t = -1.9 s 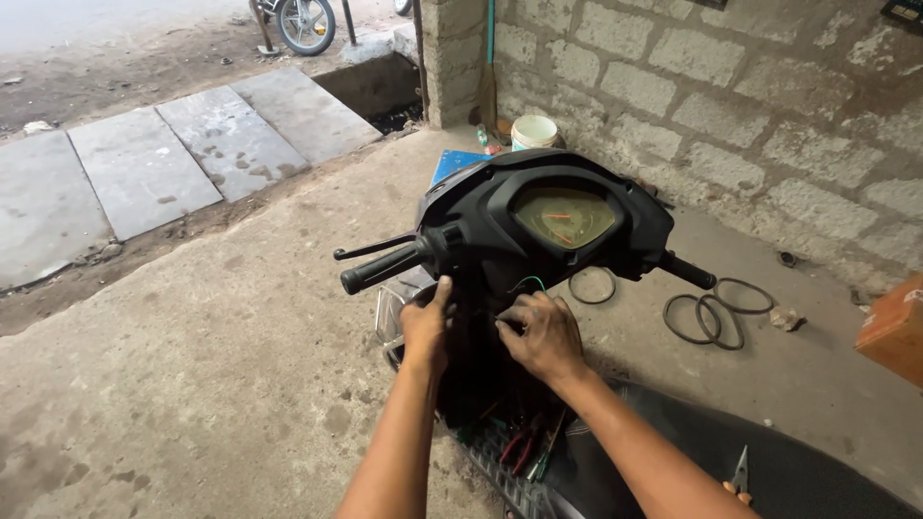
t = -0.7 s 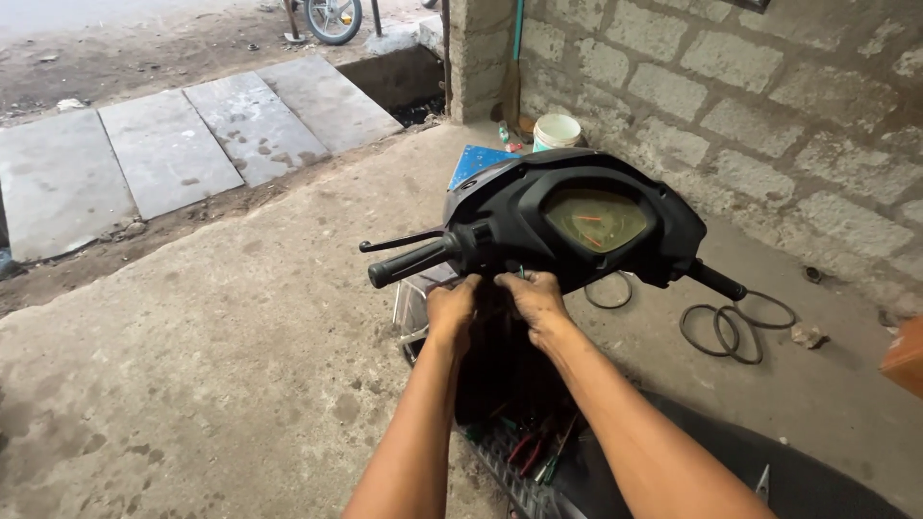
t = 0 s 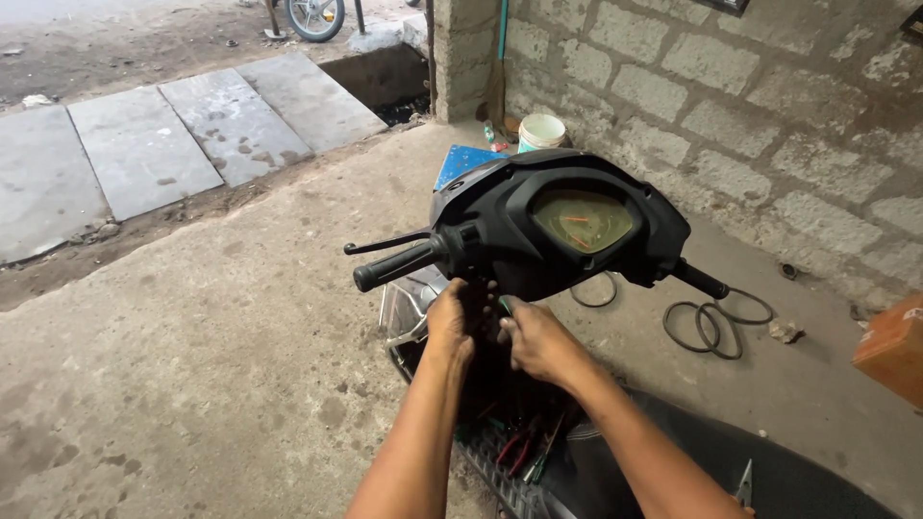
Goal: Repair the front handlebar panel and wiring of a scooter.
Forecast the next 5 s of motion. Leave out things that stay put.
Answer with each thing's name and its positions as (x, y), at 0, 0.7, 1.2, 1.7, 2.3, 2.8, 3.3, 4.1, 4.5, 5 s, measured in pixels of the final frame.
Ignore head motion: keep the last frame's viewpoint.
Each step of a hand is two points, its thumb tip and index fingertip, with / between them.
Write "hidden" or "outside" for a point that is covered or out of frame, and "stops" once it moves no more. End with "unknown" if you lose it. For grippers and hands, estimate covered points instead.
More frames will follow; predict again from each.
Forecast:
thin green wire: (505, 304) hidden hidden hidden hidden (503, 290) (503, 297) (506, 321) stops
left hand: (464, 280)/(478, 278) (473, 279)/(481, 280) (476, 281)/(484, 282) (477, 281)/(485, 282) (486, 277)/(489, 285) stops
right hand: (506, 318)/(502, 307) (494, 282)/(495, 280) (495, 279)/(497, 278) (495, 280)/(499, 281) (495, 281)/(496, 277) (508, 313)/(509, 305) (512, 306)/(514, 310) (537, 303)/(529, 300) (538, 299)/(532, 296) (530, 285)/(528, 288)

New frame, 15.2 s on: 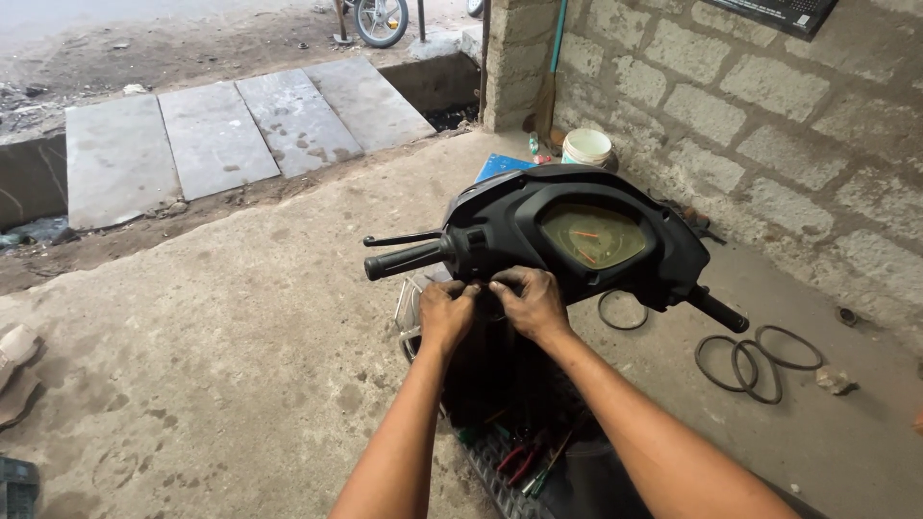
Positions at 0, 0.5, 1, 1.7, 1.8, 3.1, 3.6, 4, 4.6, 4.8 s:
left hand: (476, 283)/(469, 288) (475, 284)/(467, 287) (474, 285)/(466, 288) (471, 284)/(457, 284) (472, 284)/(460, 285) (477, 292)/(456, 286) (479, 292)/(457, 287) (488, 271)/(470, 276) (485, 204)/(471, 186) (485, 202)/(468, 186)
right hand: (492, 284)/(493, 280) (494, 287)/(493, 283) (494, 287)/(492, 282) (488, 281)/(492, 278) (489, 281)/(492, 278) (566, 363)/(571, 357) (618, 341)/(633, 343) (713, 300)/(723, 280) (679, 327)/(711, 279) (680, 328)/(711, 279)

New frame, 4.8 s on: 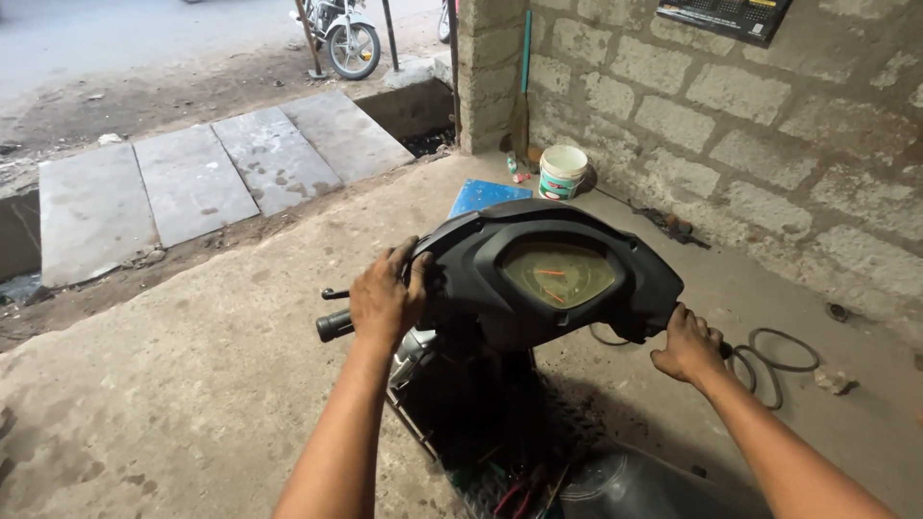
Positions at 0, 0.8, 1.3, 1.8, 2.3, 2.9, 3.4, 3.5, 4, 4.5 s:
left hand: (427, 256)/(412, 238) (437, 242)/(432, 217) (442, 267)/(408, 228) (438, 264)/(407, 228) (440, 258)/(388, 220) (438, 257)/(395, 232) stops
right hand: (658, 358)/(686, 304) (657, 345)/(672, 320) (635, 342)/(662, 307) (631, 342)/(662, 309) (632, 342)/(667, 317) (645, 351)/(663, 315) (647, 336)/(669, 315) (641, 347)/(668, 311) (643, 340)/(674, 317) (653, 345)/(687, 311)

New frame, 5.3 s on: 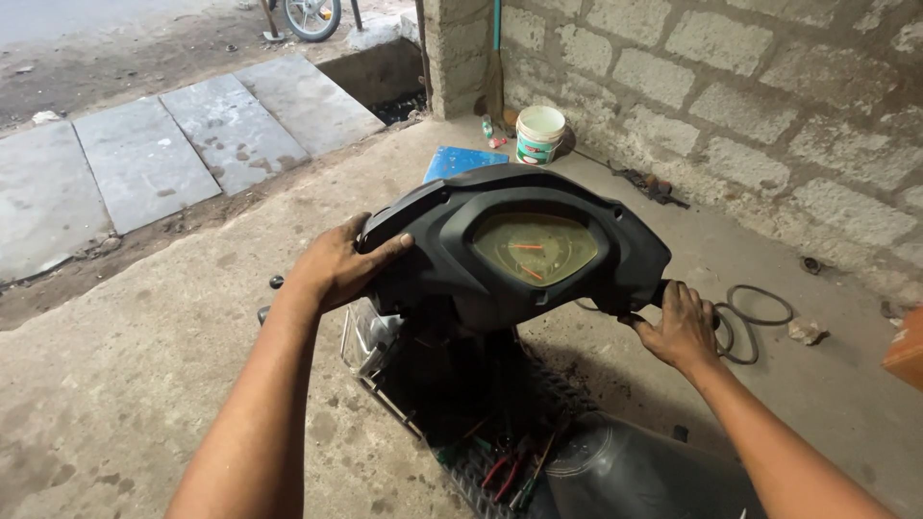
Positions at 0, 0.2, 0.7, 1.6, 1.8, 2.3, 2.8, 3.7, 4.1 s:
left hand: (409, 242)/(362, 216) (410, 242)/(362, 216) (411, 242)/(364, 216) (413, 241)/(367, 219) (411, 241)/(363, 216) (411, 244)/(365, 219) (412, 238)/(376, 193) (403, 224)/(391, 201) (408, 230)/(379, 211)
right hand: (637, 325)/(674, 281) (628, 325)/(663, 289) (641, 307)/(659, 288) (643, 306)/(653, 308) (643, 307)/(648, 312) (633, 303)/(656, 300) (651, 318)/(652, 312) stops

